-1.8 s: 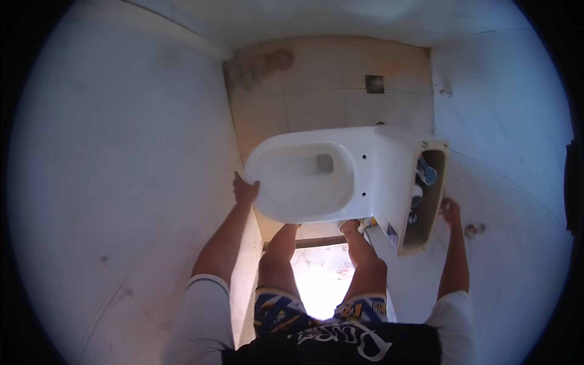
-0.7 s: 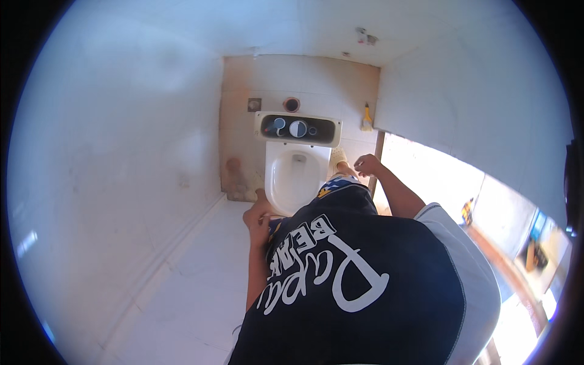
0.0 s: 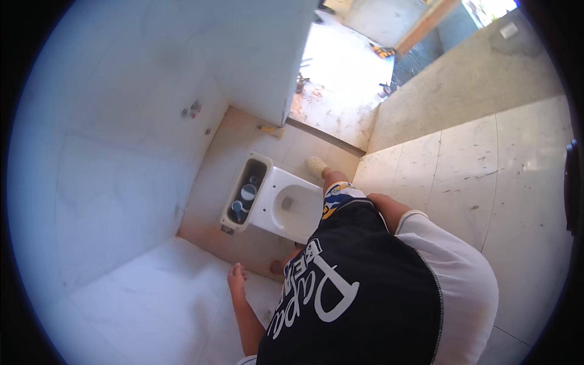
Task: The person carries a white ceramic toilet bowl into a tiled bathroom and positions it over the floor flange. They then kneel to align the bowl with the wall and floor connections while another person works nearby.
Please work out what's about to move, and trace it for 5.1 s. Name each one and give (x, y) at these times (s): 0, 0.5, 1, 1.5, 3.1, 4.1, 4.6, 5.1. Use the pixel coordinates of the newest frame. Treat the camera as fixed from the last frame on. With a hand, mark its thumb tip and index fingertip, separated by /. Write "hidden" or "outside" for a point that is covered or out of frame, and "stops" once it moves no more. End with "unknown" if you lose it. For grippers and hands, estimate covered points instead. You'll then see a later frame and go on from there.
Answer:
left hand: (237, 265)/(241, 268) (281, 213)/(277, 224) (289, 171)/(276, 182) (313, 133)/(309, 144) (337, 44)/(337, 55) unknown
right hand: (366, 214)/(367, 212) (353, 146)/(351, 147) (368, 158)/(366, 162) (386, 141)/(385, 143) (370, 14)/(367, 16) outside outside outside

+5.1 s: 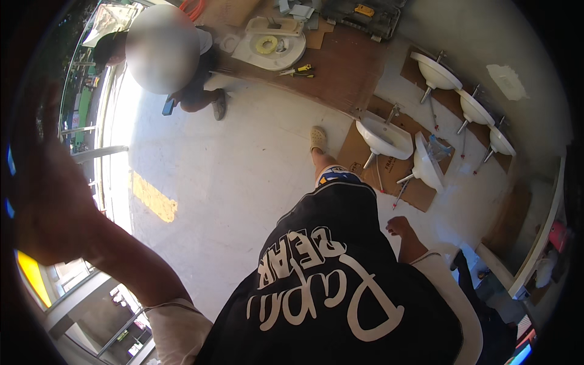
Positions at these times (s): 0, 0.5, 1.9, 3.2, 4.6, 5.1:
black rubber toilet seal ring: (266, 45) (266, 45) (312, 91) (303, 86) (287, 88) (290, 90)
yellow paper backing ring: (266, 45) (266, 45) (314, 93) (318, 102) (313, 114) (309, 104)
left hand: (30, 173)/(30, 123) (253, 102)/(248, 102) (310, 89)/(317, 92) (305, 66)/(307, 78) (295, 71)/(295, 82) (300, 69)/(298, 84)
right hand: (385, 227)/(386, 225) (325, 81)/(326, 74) (316, 100)/(322, 103) (331, 107)/(330, 111) (315, 110)/(310, 115) (303, 97)/(302, 102)

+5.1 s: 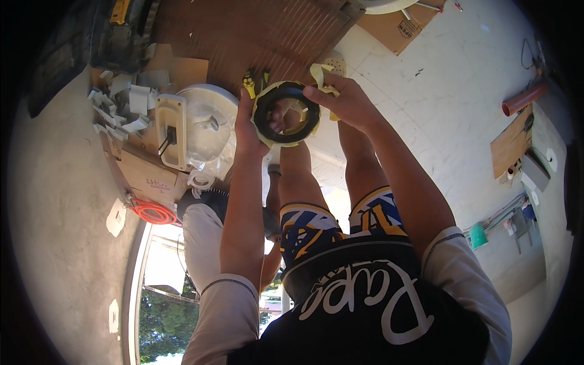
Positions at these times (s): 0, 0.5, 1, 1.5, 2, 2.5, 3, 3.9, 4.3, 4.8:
black rubber toilet seal ring: (286, 113) (283, 90) (269, 85) (272, 92) (265, 97) (275, 95) (278, 100) (279, 98) (277, 97) (272, 92)
yellow paper backing ring: (323, 80) (315, 75) (302, 70) (299, 93) (298, 83) (302, 97) (303, 99) (293, 86) (302, 84) (292, 85)
left hand: (239, 92)/(276, 97) (270, 94)/(284, 91) (281, 91)/(286, 91) (266, 97)/(274, 91) (268, 97)/(271, 97) (262, 96)/(270, 87) (264, 99)/(276, 88) (265, 98)/(277, 84) (259, 101)/(273, 86) (264, 98)/(268, 90)
right hand: (308, 92)/(311, 90) (302, 96)/(312, 80) (296, 83)/(303, 70) (294, 76)/(288, 82) (290, 98)/(296, 83) (293, 89)/(296, 95) (295, 91)/(300, 95) (281, 83)/(290, 84) (302, 70)/(308, 73) (287, 98)/(292, 79)

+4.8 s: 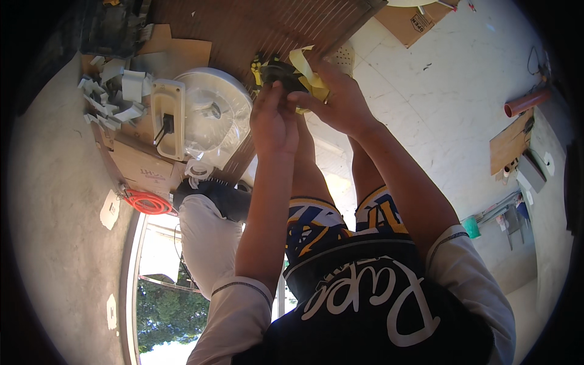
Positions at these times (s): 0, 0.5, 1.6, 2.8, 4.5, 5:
black rubber toilet seal ring: (284, 79) (275, 81) (263, 88) (312, 60) (143, 117) (147, 109)
yellow paper backing ring: (308, 73) (304, 69) (298, 73) (339, 49) (127, 113) (127, 113)
left hand: (273, 86)/(278, 76) (283, 79)/(276, 73) (272, 86)/(263, 79) (302, 69)/(303, 47) (145, 121)/(147, 116) (147, 113)/(152, 113)
right hand: (302, 88)/(307, 66) (303, 75)/(312, 71) (295, 82)/(303, 78) (339, 48)/(336, 47) (154, 118)/(148, 103) (159, 94)/(159, 90)

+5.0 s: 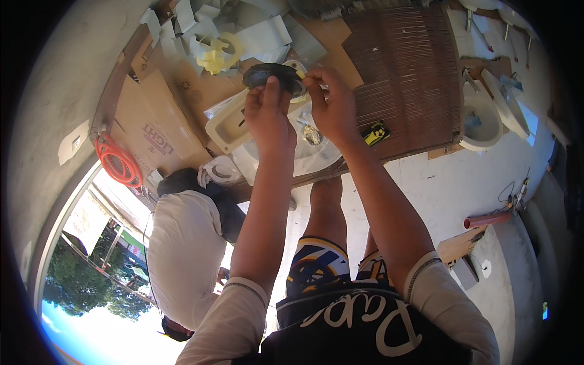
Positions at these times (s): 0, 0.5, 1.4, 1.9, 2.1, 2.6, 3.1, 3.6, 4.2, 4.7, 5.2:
black rubber toilet seal ring: (273, 78) (282, 91) (285, 78) (290, 86) (284, 80) (290, 74) (254, 86) (271, 78) (273, 82) (264, 81) (270, 84)
left hand: (269, 81)/(268, 86) (265, 88)/(273, 81) (275, 80)/(281, 75) (278, 88)/(285, 76) (274, 84)/(278, 72) (279, 82)/(287, 66) (242, 86)/(248, 80) (264, 79)/(270, 72) (252, 84)/(262, 72) (248, 84)/(258, 73) (248, 87)/(260, 75)
right hand: (307, 81)/(309, 76) (310, 87)/(305, 92) (313, 85)/(316, 80) (310, 80)/(309, 83) (300, 81)/(300, 77) (318, 58)/(320, 60) (270, 66)/(275, 39) (291, 63)/(291, 64) (288, 51)/(293, 33) (284, 70)/(285, 66) (286, 49)/(287, 39)

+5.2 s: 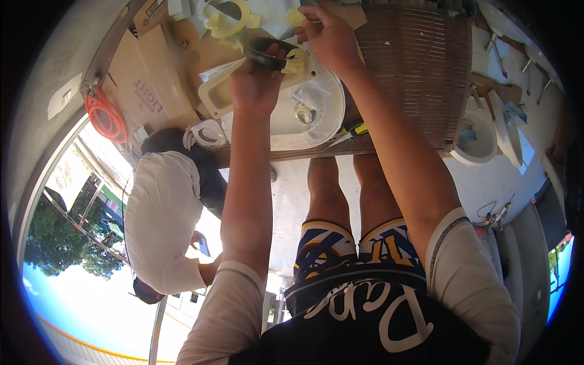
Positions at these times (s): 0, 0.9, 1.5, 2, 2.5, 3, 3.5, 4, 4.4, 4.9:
black rubber toilet seal ring: (271, 55) (271, 52) (260, 55) (262, 57) (255, 64) (257, 58) (261, 76) (290, 164) (297, 158) (290, 171)
small clear bag of hardware: (305, 112) (305, 112) (305, 112) (305, 112) (305, 112) (305, 112) (305, 112) (305, 112) (316, 116) (398, 96)
left hand: (248, 55)/(263, 44) (251, 52)/(267, 42) (246, 56)/(252, 48) (239, 57)/(253, 48) (236, 67)/(246, 52) (235, 62)/(247, 48) (235, 78)/(248, 73) (280, 158)/(292, 160) (285, 156)/(296, 156) (278, 165)/(288, 164)
right hand: (295, 24)/(298, 14) (293, 24)/(300, 19) (287, 55)/(290, 44) (285, 46)/(288, 41) (281, 49)/(290, 30) (288, 54)/(288, 48) (290, 8)/(289, 0) (328, 96)/(337, 87) (331, 115)/(336, 113) (395, 123)/(396, 121)

